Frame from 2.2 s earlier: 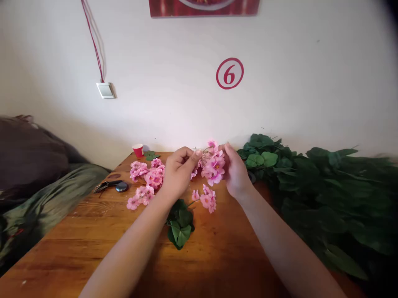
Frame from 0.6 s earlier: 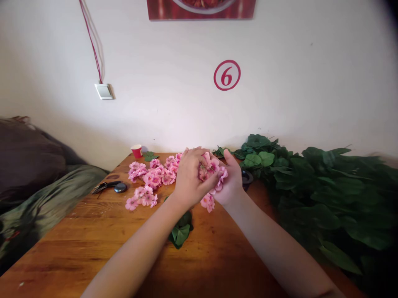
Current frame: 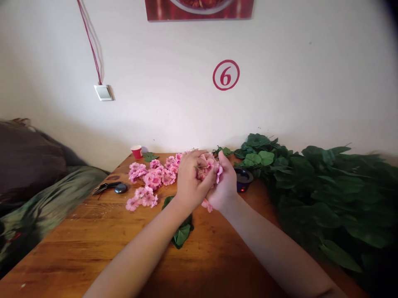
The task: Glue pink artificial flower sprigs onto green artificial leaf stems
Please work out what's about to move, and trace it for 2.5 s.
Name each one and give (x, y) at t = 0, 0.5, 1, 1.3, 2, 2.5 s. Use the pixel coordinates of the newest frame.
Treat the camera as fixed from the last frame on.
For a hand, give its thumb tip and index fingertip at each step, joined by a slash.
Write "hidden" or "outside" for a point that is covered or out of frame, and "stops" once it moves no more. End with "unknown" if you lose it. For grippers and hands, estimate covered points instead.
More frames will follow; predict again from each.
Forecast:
right hand: (220, 150)/(204, 154) (211, 156)/(202, 159) (214, 157)/(207, 164) (217, 158)/(209, 163) (209, 160)/(203, 166) (208, 160)/(201, 161)

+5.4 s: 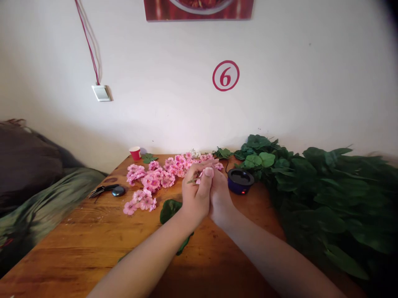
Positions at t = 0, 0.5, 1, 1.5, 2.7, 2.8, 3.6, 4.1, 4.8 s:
pink flower sprig: (206, 168) (265, 153) (255, 157) (248, 160) (244, 168) (245, 168) (247, 166) stops
green leaf stem with pink blossoms: (172, 214) (172, 214) (182, 228) (186, 221) (186, 222) (186, 221) (192, 222) (191, 218) (195, 219)
left hand: (209, 169)/(213, 172) (184, 162)/(185, 155) (192, 207)/(187, 208) (189, 198)/(186, 203) (190, 205)/(187, 203) (191, 206)/(187, 204) (194, 193)/(197, 191) (201, 191)/(204, 191) (211, 194)/(205, 199)
right hand: (205, 168)/(206, 178) (264, 141)/(270, 156) unknown

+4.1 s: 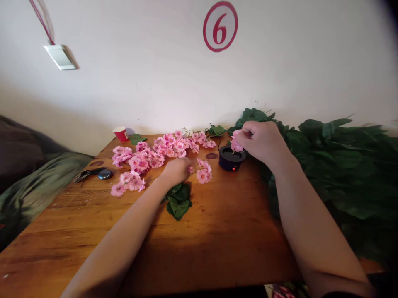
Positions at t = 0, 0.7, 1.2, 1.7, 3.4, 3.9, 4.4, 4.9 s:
left hand: (189, 171)/(193, 170) (200, 173)/(194, 178) (199, 173)/(195, 179) (197, 169)/(197, 174) (193, 161)/(190, 168) (192, 159)/(189, 166) stops

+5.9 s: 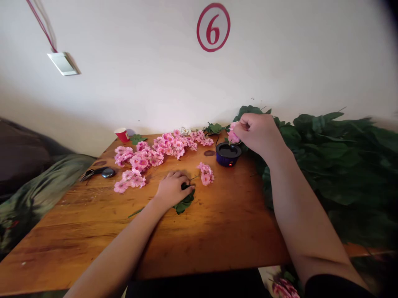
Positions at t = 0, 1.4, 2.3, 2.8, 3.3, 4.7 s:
pink flower sprig: (233, 133) (231, 136) (229, 141) (228, 140) hidden (228, 138)
green leaf stem with pink blossoms: (183, 195) (183, 190) (182, 191) (179, 191) (179, 193) (166, 188)
left hand: (192, 186)/(188, 186) (187, 181)/(184, 176) (186, 178)/(187, 180) (180, 172)/(176, 184) (183, 182)/(184, 179) (177, 187)/(177, 189)
right hand: (240, 128)/(250, 132) (235, 131)/(241, 136) (233, 137)/(235, 142) (231, 136)/(235, 140) unknown

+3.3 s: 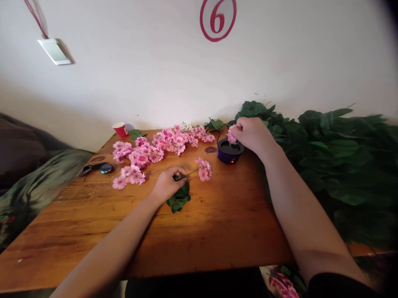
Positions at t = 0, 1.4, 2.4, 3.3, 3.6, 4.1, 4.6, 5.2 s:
green leaf stem with pink blossoms: (180, 190) (166, 185) (166, 161) (171, 157) (180, 158) (178, 157) (183, 159) (184, 160)
left hand: (183, 180)/(184, 176) (177, 185)/(177, 187) (151, 155)/(147, 155) (175, 166)/(178, 159) (177, 166)/(178, 167) (169, 166)/(176, 164) (178, 168)/(180, 171) (179, 170)/(180, 170)

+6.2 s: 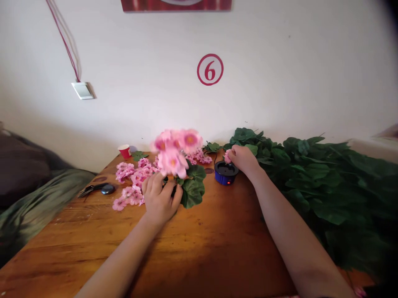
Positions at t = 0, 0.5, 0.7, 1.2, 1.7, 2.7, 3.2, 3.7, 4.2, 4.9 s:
pink flower sprig: (228, 156) (228, 155) (228, 155) (226, 155) (223, 160) (221, 162) (221, 158) (225, 152) (216, 193) (216, 197)
green leaf stem with pink blossoms: (187, 179) (194, 179) (191, 171) (188, 170) (186, 168) (190, 173) (191, 176) (186, 203) (184, 212) (185, 210)
left hand: (179, 186)/(177, 185) (189, 172)/(183, 180) (186, 164)/(181, 172) (185, 166)/(189, 164) (181, 167)/(185, 164) (187, 164)/(188, 171) (188, 169)/(189, 175) (190, 187)/(186, 195) (194, 208)/(190, 212) (194, 208)/(189, 213)
right hand: (231, 151)/(233, 157) (232, 151)/(234, 157) (232, 150)/(234, 156) (230, 151)/(233, 157) (226, 155)/(228, 162) (223, 157)/(225, 163) (225, 154)/(228, 160) (228, 146)/(233, 153) (217, 181)/(223, 190) (214, 187)/(221, 195)

